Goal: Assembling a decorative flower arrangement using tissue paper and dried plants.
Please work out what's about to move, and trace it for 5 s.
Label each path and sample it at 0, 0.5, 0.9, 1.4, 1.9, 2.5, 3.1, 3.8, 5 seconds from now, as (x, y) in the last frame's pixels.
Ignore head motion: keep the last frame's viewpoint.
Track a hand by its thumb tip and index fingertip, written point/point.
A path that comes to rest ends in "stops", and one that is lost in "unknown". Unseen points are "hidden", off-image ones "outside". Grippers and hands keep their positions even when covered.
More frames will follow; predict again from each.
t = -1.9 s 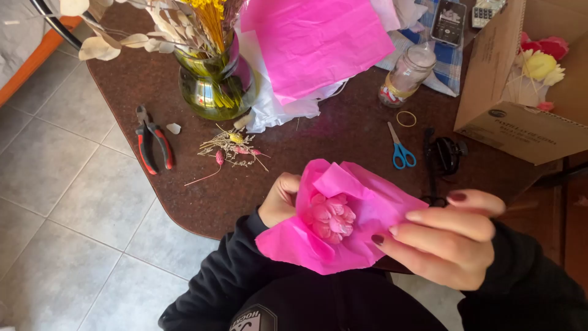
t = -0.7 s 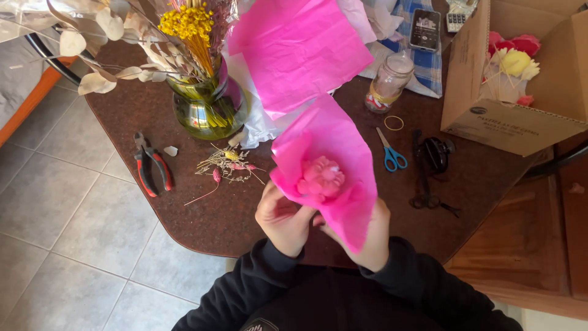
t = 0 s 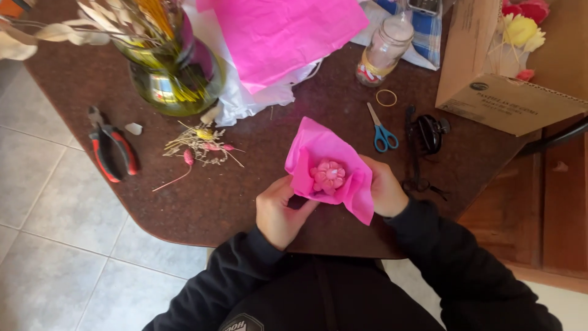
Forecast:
pink flower in pink tissue paper wrap: (328, 173) (325, 172) (328, 178) (330, 194) (327, 212) (316, 204) (321, 179) (343, 174) (352, 172)
left hand: (318, 196)/(311, 179) (309, 206)/(309, 189) (312, 216)/(313, 193) (308, 215)/(305, 201) (324, 222)/(330, 193) (315, 225)/(313, 193) (325, 221)/(321, 185) (276, 181)/(280, 176) (240, 153)/(245, 150)
right hand: (339, 186)/(338, 159) (342, 184)/(335, 160) (331, 201)/(329, 160) (337, 202)/(332, 175) (339, 222)/(329, 187) (373, 175)/(373, 167) (329, 196)/(339, 166) (355, 179)/(355, 164) (359, 189)/(360, 175)

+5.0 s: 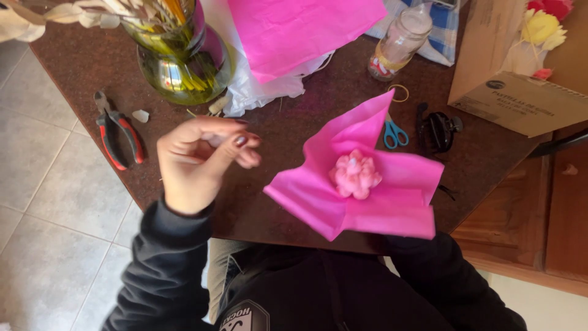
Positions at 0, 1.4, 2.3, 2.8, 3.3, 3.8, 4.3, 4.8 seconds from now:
pink flower in pink tissue paper wrap: (356, 177) (323, 191) (315, 189) (320, 173) (322, 171) (282, 144) (271, 134) (271, 133)
yellow rubber band: (399, 93) (399, 93) (399, 93) (399, 93) (399, 93) (399, 93) (396, 94) (449, 159)
left hand: (249, 151)/(254, 149) (327, 205)/(320, 164) (319, 201)/(323, 186) (335, 209)/(330, 171) (310, 158)/(321, 160) (300, 159)/(298, 126) (280, 136)/(293, 118) (279, 129)/(292, 114)
right hand: (361, 193)/(364, 180) (350, 212)/(357, 189) (328, 209)/(334, 179) (336, 208)/(331, 160) (338, 201)/(325, 165) (387, 123)/(388, 120) (400, 96)/(406, 95) (464, 155)/(473, 149)

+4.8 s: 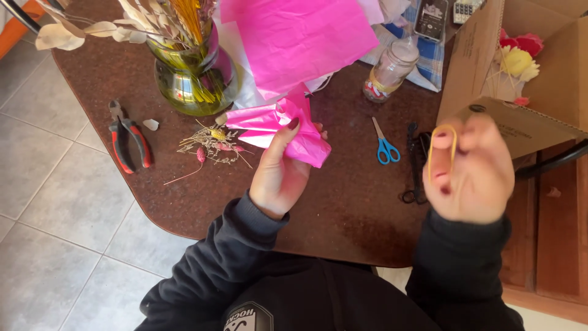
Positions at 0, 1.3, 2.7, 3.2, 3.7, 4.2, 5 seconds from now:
pink flower in pink tissue paper wrap: (282, 129) (302, 142) (356, 188) (309, 124) (317, 138) (307, 130) (307, 129)
yellow rubber band: (442, 154) (327, 170) hidden hidden (344, 173) (334, 171) (341, 159)
left hand: (291, 125)/(302, 114) (300, 139)/(319, 134) (330, 192)/(322, 161) (323, 160)/(321, 152) (330, 174)/(320, 142) (315, 170)/(313, 144) (313, 168)/(318, 154)
right hand: (455, 152)/(462, 146) (332, 191)/(330, 187) (334, 185)/(328, 174) (325, 190)/(317, 182) (327, 172)/(324, 164) (334, 156)/(338, 125) (365, 127)/(359, 116)

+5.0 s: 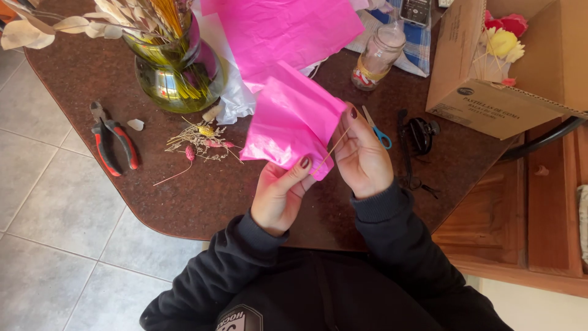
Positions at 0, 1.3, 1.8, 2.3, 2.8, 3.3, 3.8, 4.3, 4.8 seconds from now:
pink flower in pink tissue paper wrap: (294, 122) (263, 117) (275, 142) (307, 148) (320, 161) (320, 162) (312, 166) (312, 165) (317, 161)
yellow rubber band: (331, 151) (315, 157) hidden hidden hidden hidden hidden hidden hidden
left hand: (302, 162)/(307, 147) (281, 153)/(290, 139) (303, 160)/(297, 141) (304, 161)/(300, 143) (305, 149)/(320, 145) (302, 193)/(294, 136) (311, 199)/(293, 136) (314, 191)/(281, 128) (310, 193)/(308, 182)
right hand: (354, 116)/(346, 106) (325, 168)/(319, 135) (321, 157)/(318, 140) (325, 167)/(327, 151) (339, 181)/(336, 155) (336, 192)/(336, 153) (334, 213)/(327, 170) (338, 200)/(338, 163) (347, 178)/(342, 170)

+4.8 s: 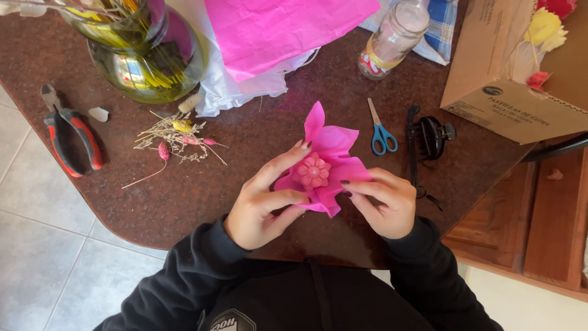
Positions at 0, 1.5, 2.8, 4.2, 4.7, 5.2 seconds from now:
pale branching dried sprig: (174, 134) (174, 134) (191, 141) (321, 146) (313, 148) (308, 145)
left hand: (307, 210)/(307, 199) (149, 136)/(150, 126) (178, 159)/(185, 158) (293, 151)/(305, 137) stops
right hand: (351, 190)/(346, 182) (424, 174)/(396, 137) (387, 170)/(385, 140) (325, 148)/(318, 138) (321, 150)/(315, 138) (317, 152)/(316, 145)

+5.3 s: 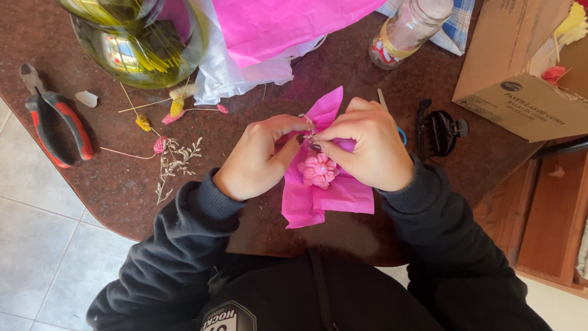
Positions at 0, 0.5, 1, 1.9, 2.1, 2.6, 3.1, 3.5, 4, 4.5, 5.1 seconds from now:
pale branching dried sprig: (313, 136) (314, 139) (359, 98) (352, 101) (350, 102) (350, 104) (345, 116) (341, 117) (341, 149) (341, 172) (249, 120)
left hand: (294, 141)/(309, 126) (294, 141)/(312, 125) (305, 138)/(316, 121) (317, 132)/(318, 122) (321, 135)/(318, 127) (321, 136)/(322, 124) (323, 141)/(325, 130) (321, 139)/(319, 127) (318, 163)/(331, 149) (337, 170)/(338, 159) (245, 144)/(243, 138)
right hand: (322, 145)/(321, 137) (327, 144)/(324, 131) (371, 95)/(369, 89) (368, 100)/(364, 93) (363, 104)/(359, 99) (365, 106)/(360, 100) (348, 127)/(344, 120) (342, 132)/(345, 126) (344, 154)/(338, 153) (352, 169)/(359, 164) (400, 137)/(410, 135)

